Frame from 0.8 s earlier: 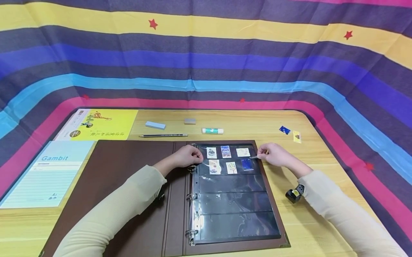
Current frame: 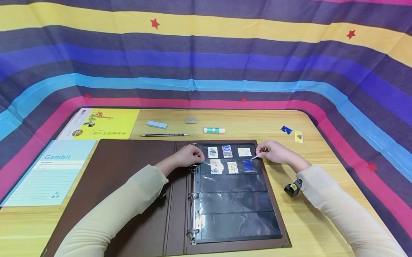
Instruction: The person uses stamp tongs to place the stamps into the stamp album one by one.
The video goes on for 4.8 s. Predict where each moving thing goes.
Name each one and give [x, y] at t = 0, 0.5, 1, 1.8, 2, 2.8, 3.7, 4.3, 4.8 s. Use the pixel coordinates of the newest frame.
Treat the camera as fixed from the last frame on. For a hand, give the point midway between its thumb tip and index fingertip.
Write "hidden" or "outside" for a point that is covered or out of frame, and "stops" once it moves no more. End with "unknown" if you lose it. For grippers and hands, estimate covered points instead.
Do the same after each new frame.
metal stamp tongs: [257, 156] [267, 149] [287, 148] [304, 146] [299, 146] [300, 145] [294, 139] stops
yellow stamp: [299, 136] [299, 136] [299, 136] [295, 140] [294, 140] [293, 141] [287, 146] stops
left hand: [202, 162] [205, 166] [206, 180] [206, 179] [206, 179] [207, 178] [205, 179] [204, 181] [204, 183]
right hand: [259, 156] [271, 150] [291, 149] [306, 148] [303, 148] [304, 148] [298, 141] stops

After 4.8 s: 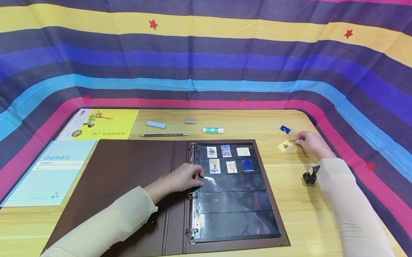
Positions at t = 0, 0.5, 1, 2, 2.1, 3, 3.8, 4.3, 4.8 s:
metal stamp tongs: [295, 141] [296, 139] [260, 145] [232, 171] [232, 171] [227, 172] [266, 131] [293, 134] [288, 137]
yellow stamp: [285, 146] [280, 143] [244, 149] [218, 176] [218, 176] [216, 181] stops
right hand: [299, 142] [299, 139] [262, 146] [234, 173] [234, 171] [229, 173] [268, 133] [297, 135] [291, 138]

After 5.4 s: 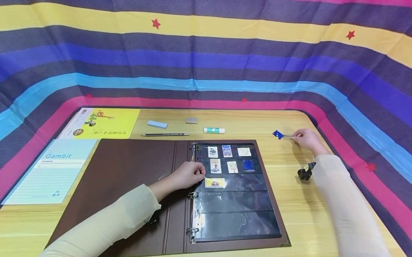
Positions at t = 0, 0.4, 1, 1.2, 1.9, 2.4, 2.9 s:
metal stamp tongs: [291, 136] [288, 133] [286, 134] [286, 133] [244, 160] [248, 171] [247, 170]
blue stamp with white spots: [278, 135] [277, 135] [278, 137] [276, 136] [234, 167] [237, 177] [237, 181]
right hand: [295, 138] [292, 134] [290, 135] [291, 134] [247, 164] [252, 172] [250, 171]

